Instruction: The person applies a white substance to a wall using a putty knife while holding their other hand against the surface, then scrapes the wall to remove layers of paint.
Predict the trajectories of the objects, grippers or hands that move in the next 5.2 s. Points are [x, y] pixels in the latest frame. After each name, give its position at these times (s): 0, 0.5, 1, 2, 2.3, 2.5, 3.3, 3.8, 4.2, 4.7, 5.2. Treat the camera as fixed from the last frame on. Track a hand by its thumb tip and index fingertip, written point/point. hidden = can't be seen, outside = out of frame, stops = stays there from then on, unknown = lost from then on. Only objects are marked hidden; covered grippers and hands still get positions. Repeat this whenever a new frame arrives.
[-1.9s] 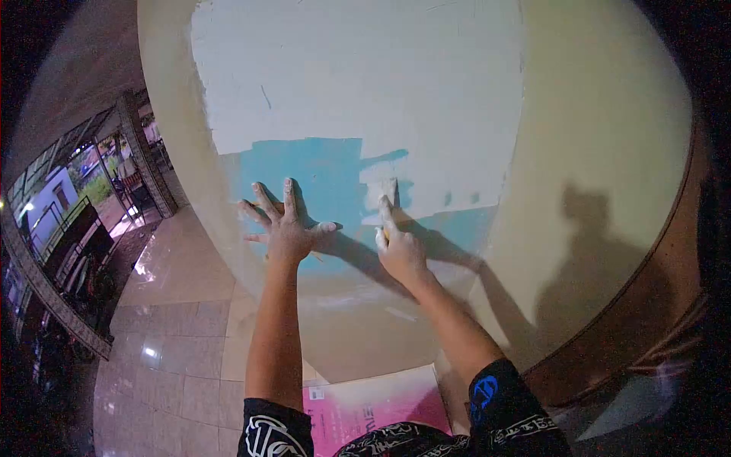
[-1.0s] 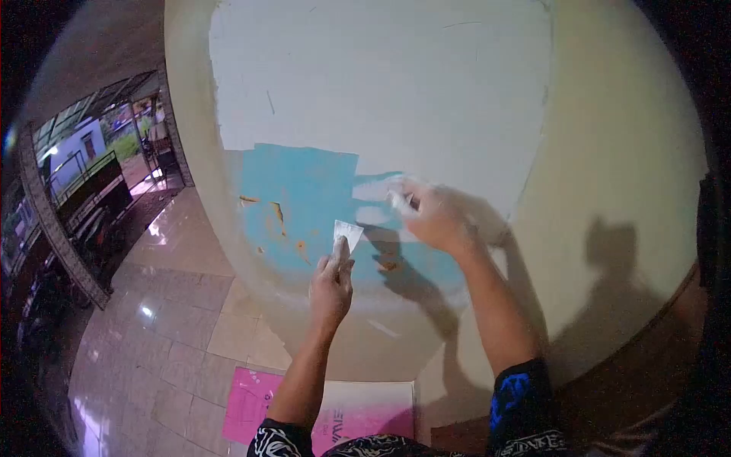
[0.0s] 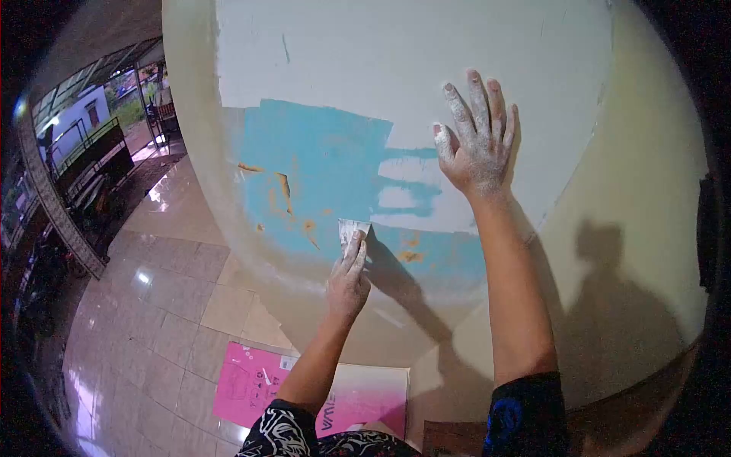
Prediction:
putty knife with yellow handle: [353, 239] [354, 237] [355, 236] [357, 233] [354, 230] [351, 246] [353, 236] [357, 224] [356, 218] [357, 208] [357, 203]
left hand: [356, 268]/[365, 241] [358, 270]/[367, 240] [358, 268]/[366, 240] [356, 266]/[368, 236] [355, 265]/[365, 236] [355, 277]/[364, 253] [355, 269]/[367, 240] [360, 257]/[371, 229] [358, 254]/[371, 222] [357, 244]/[370, 215] [357, 237]/[372, 209]
right hand: [443, 125]/[449, 86] [444, 129]/[450, 91] [448, 122]/[452, 87] [443, 128]/[452, 93] [441, 131]/[450, 96] [439, 130]/[449, 96] [444, 129]/[454, 95] [442, 133]/[452, 100] [441, 140]/[451, 109] [442, 151]/[454, 120] [442, 152]/[454, 121]

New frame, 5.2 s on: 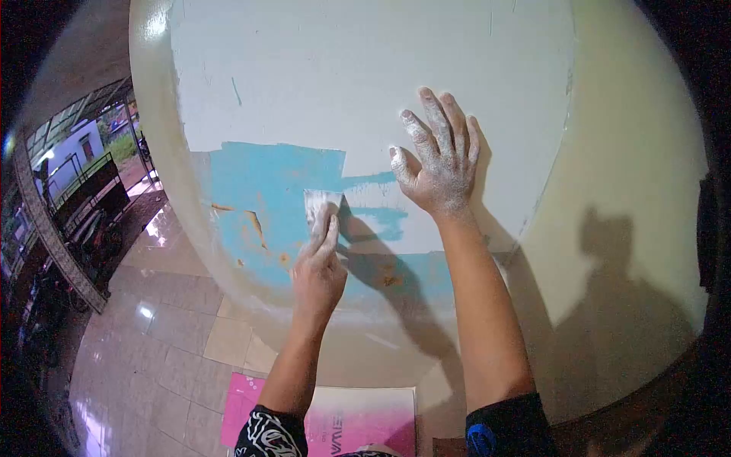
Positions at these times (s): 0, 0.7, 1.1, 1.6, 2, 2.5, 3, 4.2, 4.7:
putty knife with yellow handle: [322, 213] [330, 225] [328, 231] [330, 226] [329, 215] [330, 202] [334, 218] [333, 218] [333, 204]
left hand: [327, 247]/[338, 217] [333, 261]/[345, 228] [334, 265]/[344, 235] [336, 260]/[345, 228] [336, 255]/[344, 220] [339, 242]/[346, 205] [340, 258]/[349, 221] [339, 253]/[347, 219] [340, 242]/[346, 204]

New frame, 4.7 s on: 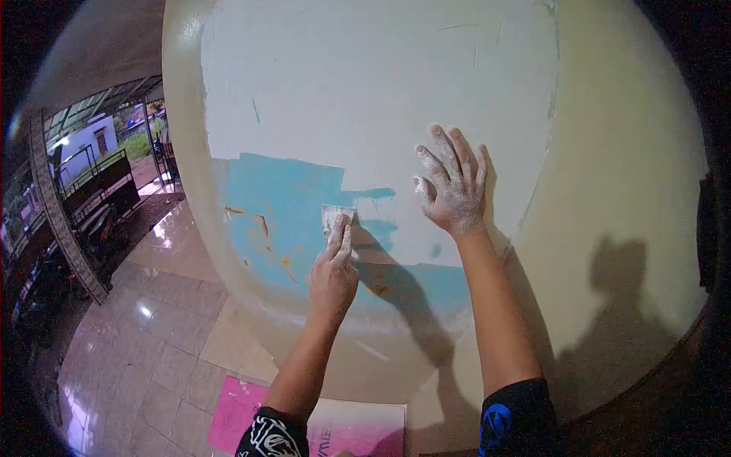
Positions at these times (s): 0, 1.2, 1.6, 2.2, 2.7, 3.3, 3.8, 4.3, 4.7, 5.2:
putty knife with yellow handle: [337, 225] [341, 227] [340, 219] [356, 233] [352, 221] [349, 229] [354, 222] [335, 264] [330, 257] [330, 237]
left hand: [341, 259]/[349, 226] [345, 259]/[354, 230] [344, 252]/[353, 222] [360, 263]/[367, 235] [357, 253]/[365, 222] [355, 262]/[361, 230] [359, 258]/[366, 225] [338, 293]/[346, 266] [336, 284]/[341, 259] [334, 264]/[344, 237]

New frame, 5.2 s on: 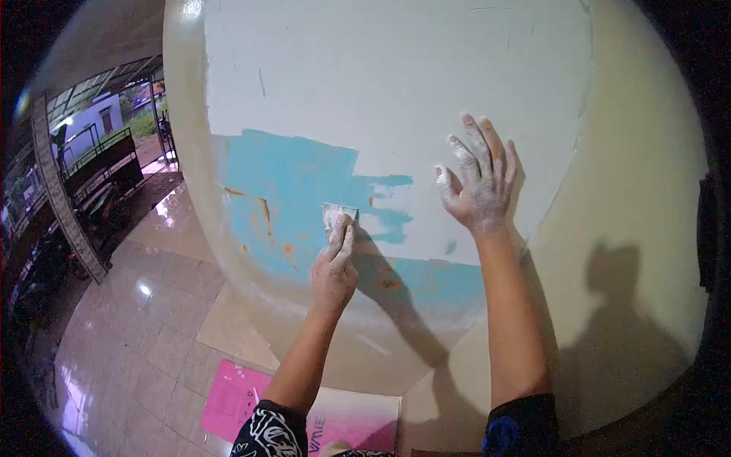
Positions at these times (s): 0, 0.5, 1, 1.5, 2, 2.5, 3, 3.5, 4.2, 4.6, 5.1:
putty knife with yellow handle: [338, 224] [340, 250] [339, 237] [338, 253] [341, 252] [343, 256] [343, 259] [342, 245] [336, 214] [338, 198] [338, 198]
left hand: [341, 254]/[353, 225] [342, 280]/[351, 252] [342, 266]/[351, 239] [343, 283]/[350, 257] [339, 281]/[350, 255] [345, 286]/[352, 259] [348, 285]/[355, 261] [345, 271]/[355, 243] [340, 245]/[350, 216] [336, 238]/[354, 201] [339, 231]/[355, 199]
right hand: [449, 166]/[455, 139] [446, 167]/[454, 140] [450, 165]/[456, 140] [452, 165]/[458, 139] [452, 165]/[457, 139] [448, 168]/[456, 141] [451, 166]/[457, 139] [448, 166]/[457, 141] [447, 180]/[460, 156] stops

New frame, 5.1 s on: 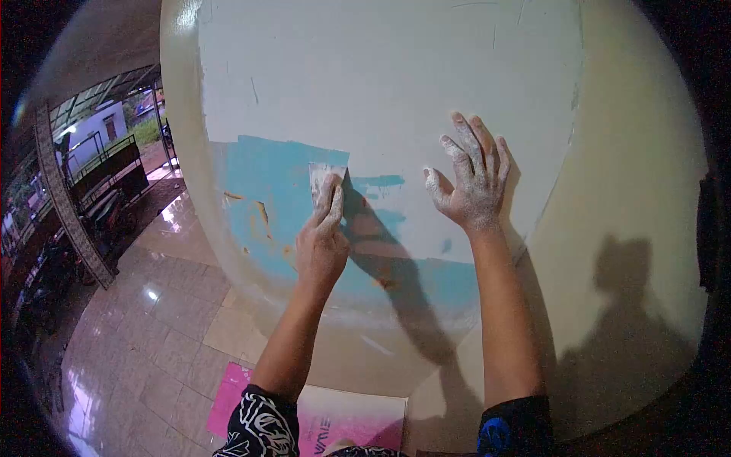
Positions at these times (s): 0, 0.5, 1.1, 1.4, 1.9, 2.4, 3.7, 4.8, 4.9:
putty knife with yellow handle: [327, 186] [329, 178] [330, 192] [329, 183] [333, 189] [332, 173] [315, 183] [441, 230] [442, 218]
left hand: [328, 220]/[343, 186] [331, 215]/[342, 179] [336, 223]/[347, 190] [333, 219]/[344, 183] [338, 220]/[352, 188] [334, 208]/[348, 171] [326, 208]/[334, 183] [326, 226]/[303, 147] [323, 238]/[305, 157]
right hand: [434, 168]/[446, 143] [434, 168]/[444, 142] [435, 167]/[445, 141] [433, 165]/[443, 140] [434, 163]/[445, 139] [432, 163]/[443, 141] [429, 165]/[440, 141] [429, 268]/[438, 246] [430, 260]/[442, 238]

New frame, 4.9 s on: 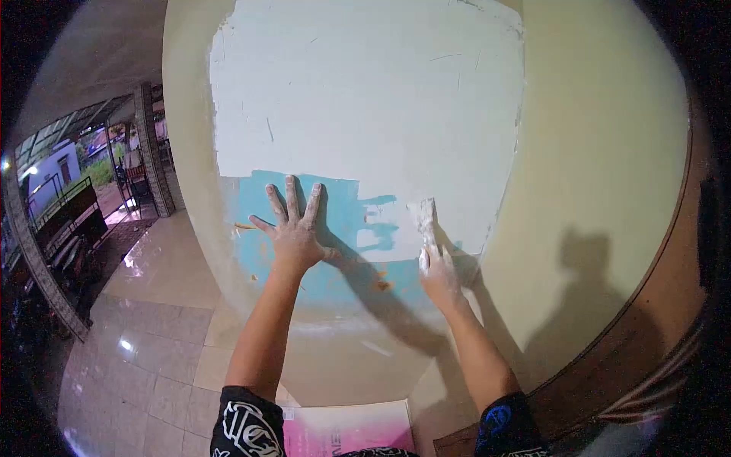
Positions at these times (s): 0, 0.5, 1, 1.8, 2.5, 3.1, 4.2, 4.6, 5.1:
putty knife with yellow handle: [425, 223] [423, 211] [425, 211] [424, 214] [420, 270] [416, 251] [395, 276] [385, 270] [378, 273]
left hand: [333, 253]/[316, 186] [331, 266]/[324, 204] [338, 275]/[323, 208] [334, 271]/[325, 208] [352, 279]/[320, 228] [351, 285]/[311, 237] [343, 287]/[313, 234] [344, 289]/[314, 236] [323, 287]/[309, 239]
right hand: [422, 257]/[427, 238] [419, 244]/[425, 221] [421, 246]/[427, 221] [420, 245]/[425, 228] [414, 285]/[421, 262] [409, 281]/[411, 262] [386, 298]/[393, 279] [375, 294]/[382, 275] [369, 299]/[376, 279]

